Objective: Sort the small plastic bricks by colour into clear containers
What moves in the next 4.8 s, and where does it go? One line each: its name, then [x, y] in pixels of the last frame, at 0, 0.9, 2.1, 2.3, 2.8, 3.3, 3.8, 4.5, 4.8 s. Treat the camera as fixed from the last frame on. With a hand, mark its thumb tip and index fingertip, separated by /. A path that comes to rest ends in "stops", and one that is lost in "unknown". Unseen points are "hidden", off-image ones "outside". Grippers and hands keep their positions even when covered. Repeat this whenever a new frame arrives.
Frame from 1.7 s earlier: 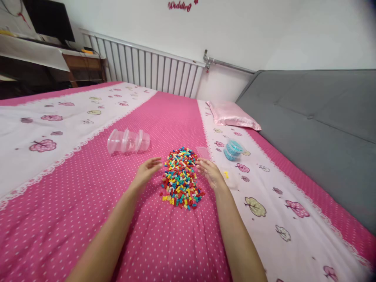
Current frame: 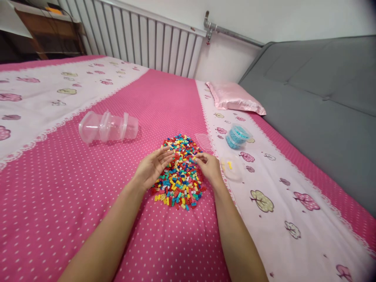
handful of yellow bricks: hidden [165, 160] [162, 160] [166, 161] [159, 158] [158, 158] [159, 160] [154, 159] [153, 159]
left hand: [163, 151]/[170, 148] [161, 153]/[171, 148] [158, 153]/[166, 148] [161, 153]/[171, 150] [152, 151]/[164, 147] [152, 151]/[163, 148] [153, 151]/[164, 148] [150, 151]/[160, 149] [150, 152]/[157, 150]
right hand: [195, 159]/[194, 157] [204, 157]/[199, 148] [200, 157]/[197, 157] [196, 151]/[195, 150] [185, 161]/[181, 158] [188, 163]/[185, 161] [187, 161]/[184, 160] [183, 175]/[180, 169] [182, 175]/[179, 171]

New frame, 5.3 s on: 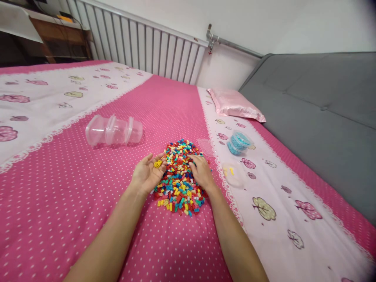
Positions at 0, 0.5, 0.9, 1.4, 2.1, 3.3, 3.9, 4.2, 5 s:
handful of yellow bricks: [157, 164] [157, 163] [158, 164] [173, 168] [159, 167] [166, 168] [170, 170] [163, 169] [169, 171]
left hand: [154, 156]/[161, 154] [154, 156]/[160, 154] [155, 156]/[161, 154] [169, 159]/[178, 157] [161, 161]/[163, 160] [166, 161]/[171, 159] [172, 163]/[177, 162] [166, 162]/[167, 163] [171, 164]/[177, 163]
right hand: [192, 162]/[187, 157] [190, 162]/[186, 158] [185, 163]/[182, 160] [179, 164]/[175, 154] [195, 171]/[194, 168] [197, 166]/[195, 164] [198, 162]/[193, 159] [194, 172]/[189, 168] [188, 162]/[184, 160]

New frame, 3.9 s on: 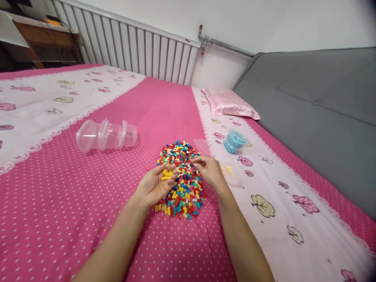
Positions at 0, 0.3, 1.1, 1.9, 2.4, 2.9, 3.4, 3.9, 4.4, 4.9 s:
handful of yellow bricks: [167, 174] [159, 173] [166, 175] [162, 173] [162, 174] [162, 174] [162, 173] [169, 175] [166, 171] [172, 181]
left hand: [168, 167]/[173, 166] [162, 166]/[163, 167] [167, 168]/[174, 166] [164, 167]/[167, 167] [164, 167]/[167, 166] [164, 167]/[166, 166] [164, 167]/[166, 166] [167, 168]/[176, 164] [165, 165]/[171, 159] [164, 168]/[173, 159]
right hand: [194, 164]/[190, 162] [191, 175]/[186, 171] [185, 164]/[181, 163] [190, 168]/[185, 167] [186, 175]/[183, 171] [187, 173]/[184, 171] [191, 175]/[188, 172] [190, 168]/[186, 167] [181, 164]/[177, 154] [178, 169]/[170, 166]

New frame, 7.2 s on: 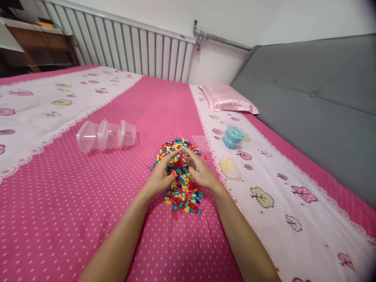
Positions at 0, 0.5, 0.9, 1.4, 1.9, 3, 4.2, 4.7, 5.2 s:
pile of mixed-colour plastic bricks: [181, 174] [179, 174] [177, 166] [180, 165] stops
left hand: [177, 171]/[180, 150] [176, 222]/[158, 185] [178, 178]/[165, 154] [171, 150]/[167, 142] [168, 154]/[169, 150] [153, 153]/[163, 152] [148, 156]/[158, 151] stops
right hand: [190, 168]/[181, 146] [184, 224]/[202, 192] [182, 173]/[187, 153] [197, 152]/[198, 143] [192, 153]/[189, 148] [187, 160]/[185, 159] [201, 166]/[196, 159] [202, 159]/[194, 154] [200, 159]/[197, 158]

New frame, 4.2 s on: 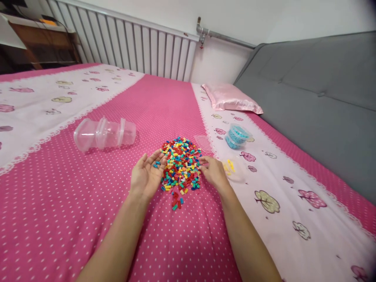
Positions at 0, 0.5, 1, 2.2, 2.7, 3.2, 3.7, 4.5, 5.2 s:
handful of blue bricks: [157, 164] [155, 162] [156, 165] [158, 164] [158, 165] [163, 165] [174, 172] [157, 168] [157, 167]
left hand: [148, 155]/[158, 150] [146, 154]/[155, 150] [147, 155]/[156, 150] [149, 155]/[158, 152] [149, 155]/[158, 153] [154, 156]/[163, 152] [170, 163]/[178, 158] [154, 160]/[158, 160] [154, 160]/[158, 160]
right hand: [203, 167]/[197, 159] [204, 159]/[195, 154] [202, 159]/[199, 158] [202, 155]/[204, 154] [200, 164]/[196, 161] [200, 157]/[199, 155] [202, 161]/[196, 157] [200, 168]/[196, 163] [201, 168]/[199, 164]

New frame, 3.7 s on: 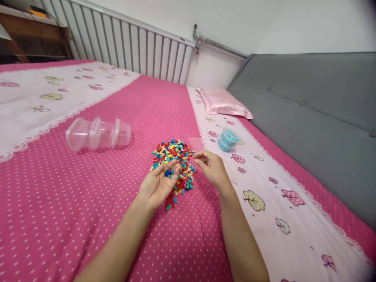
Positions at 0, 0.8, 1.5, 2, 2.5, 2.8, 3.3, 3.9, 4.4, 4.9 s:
handful of blue bricks: [169, 173] [152, 169] [152, 169] [158, 169] [149, 172] [146, 167] [163, 171] hidden hidden hidden
clear lidded plastic container: [123, 133] [123, 133] [123, 133] [123, 133] [123, 133] [123, 133] [123, 133] [123, 133] [119, 136] [177, 158]
left hand: [165, 165]/[173, 160] [149, 161]/[153, 161] [149, 161]/[153, 161] [152, 161]/[161, 157] [148, 162]/[154, 158] [143, 160]/[150, 154] [159, 163]/[169, 155] [125, 148]/[128, 149] [117, 141]/[114, 142] [161, 175]/[158, 172]
right hand: [195, 163]/[190, 159] [194, 170]/[189, 165] [194, 169]/[192, 166] [191, 162]/[190, 158] [178, 164]/[177, 155] [171, 170]/[167, 164] [168, 176]/[164, 169] [178, 170]/[178, 161] [178, 170]/[177, 163] [191, 156]/[175, 151]

